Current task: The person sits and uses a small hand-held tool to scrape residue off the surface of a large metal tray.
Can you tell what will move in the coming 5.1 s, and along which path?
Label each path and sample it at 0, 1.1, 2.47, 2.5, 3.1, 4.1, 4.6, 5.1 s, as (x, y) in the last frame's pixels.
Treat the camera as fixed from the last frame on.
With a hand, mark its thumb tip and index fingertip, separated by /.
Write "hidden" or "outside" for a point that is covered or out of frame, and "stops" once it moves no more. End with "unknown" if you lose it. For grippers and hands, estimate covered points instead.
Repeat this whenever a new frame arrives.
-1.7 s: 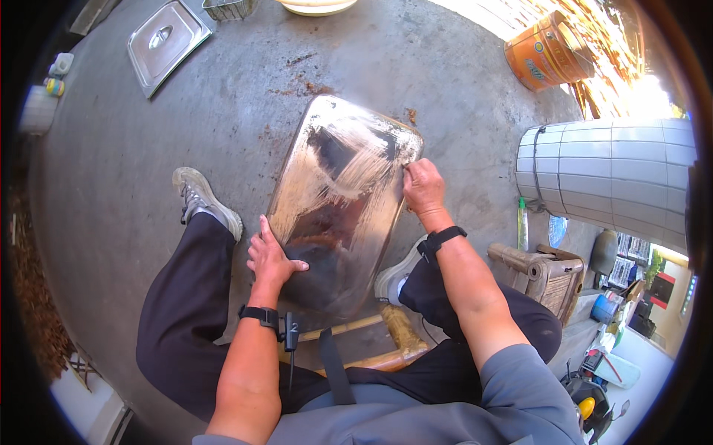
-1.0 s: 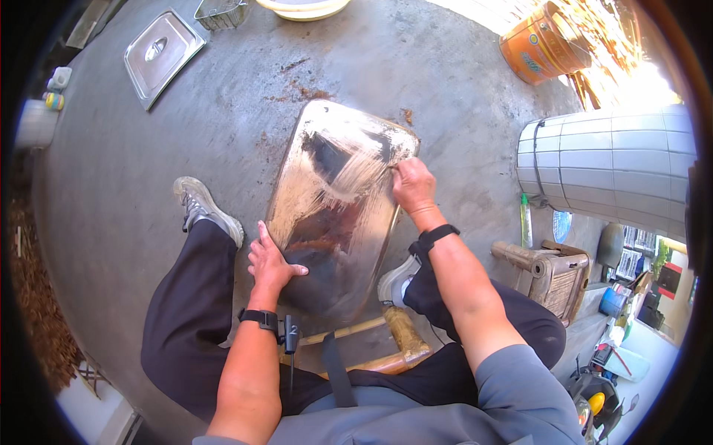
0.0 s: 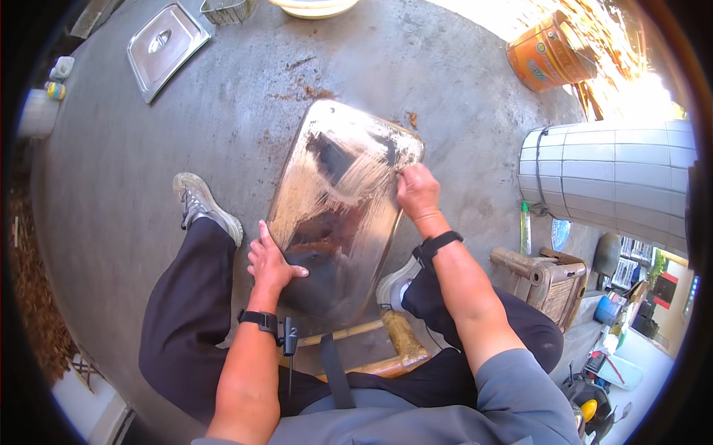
small flat metal scraper: (399, 172) (380, 193) hidden hidden hidden hidden hidden (383, 166)
right hand: (400, 176)/(402, 179) (384, 193)/(386, 196) (379, 192)/(383, 195) (375, 197)/(378, 200) (369, 202)/(372, 207) (371, 202)/(374, 205) (363, 210)/(365, 213) (384, 169)/(385, 172)

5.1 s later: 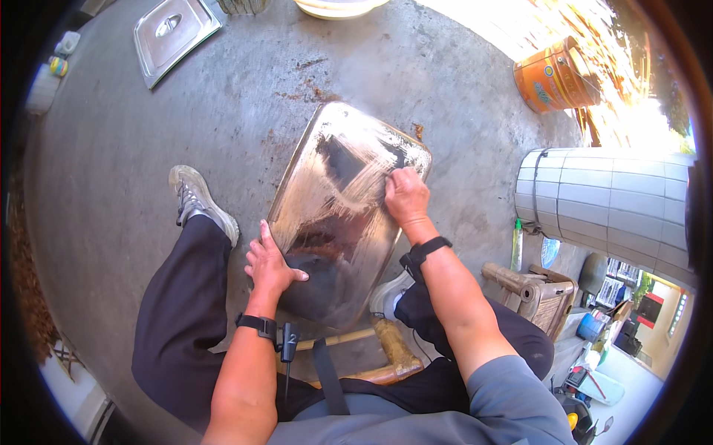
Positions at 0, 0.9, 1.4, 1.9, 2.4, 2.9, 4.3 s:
small flat metal scraper: (389, 176) (397, 169) (396, 172) (398, 173) (399, 170) (395, 171) (374, 182)

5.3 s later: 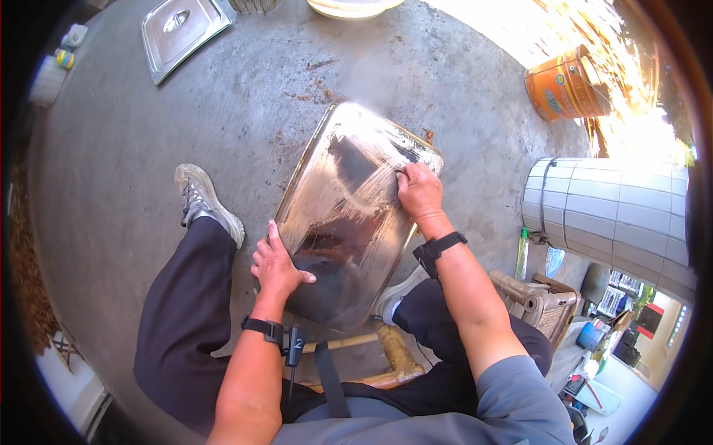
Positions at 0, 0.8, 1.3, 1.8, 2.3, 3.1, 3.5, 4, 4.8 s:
small flat metal scraper: (399, 171) (386, 183) (379, 189) (376, 193) (448, 184) (392, 256) (358, 294) (385, 250) (355, 296)
right hand: (393, 181)/(397, 181) (385, 184)/(389, 185) (384, 188)/(389, 187) (379, 189)/(383, 189) (444, 162)/(444, 155) (391, 268)/(382, 250) (355, 311)/(356, 289) (396, 254)/(390, 251) (361, 302)/(357, 293)

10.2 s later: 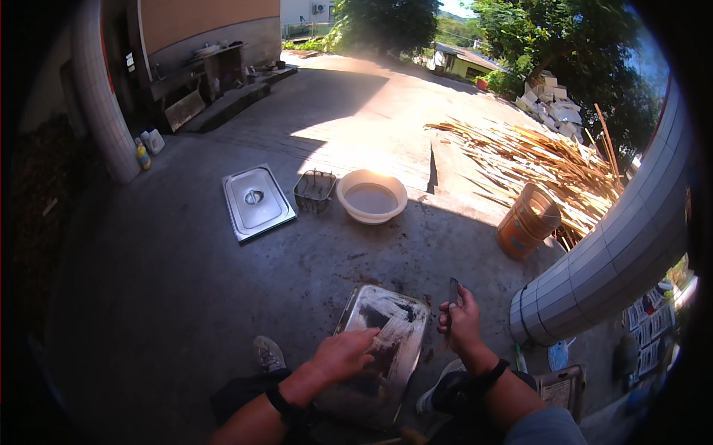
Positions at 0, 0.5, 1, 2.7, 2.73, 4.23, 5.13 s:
small flat metal scraper: (451, 308) (433, 315) (423, 334) (414, 334) (416, 329) (407, 339) (416, 328)
left hand: (370, 355)/(376, 327) (357, 351)/(363, 324) (348, 385)/(342, 371) (355, 405)/(349, 361) stops
right hand: (448, 303)/(454, 282) (430, 306)/(426, 299) (425, 335)/(425, 334) (418, 334)/(416, 332) (420, 330)/(418, 328) (411, 338)/(412, 337) (417, 331)/(419, 329)

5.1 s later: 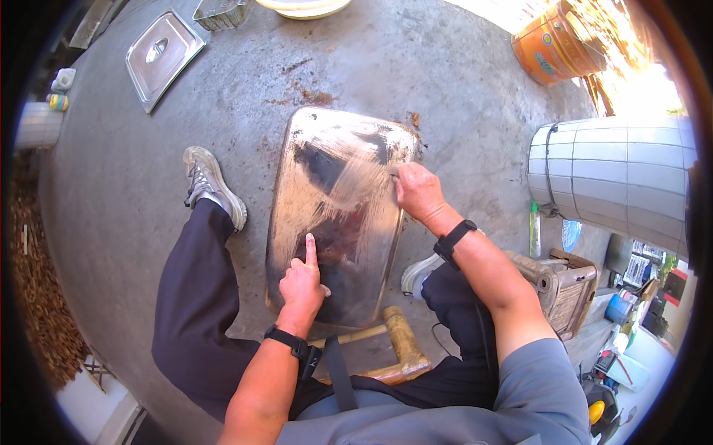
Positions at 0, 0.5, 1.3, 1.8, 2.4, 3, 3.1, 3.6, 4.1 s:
small flat metal scraper: (396, 176) (398, 179) (405, 175) (399, 174) (381, 190) (384, 186) (388, 176) stops
right hand: (398, 180)/(401, 178) (397, 183)/(402, 182) (406, 176)/(410, 176) (404, 177)/(404, 175) (383, 191)/(387, 190) (385, 188)/(390, 187) (391, 179)/(395, 178) stops

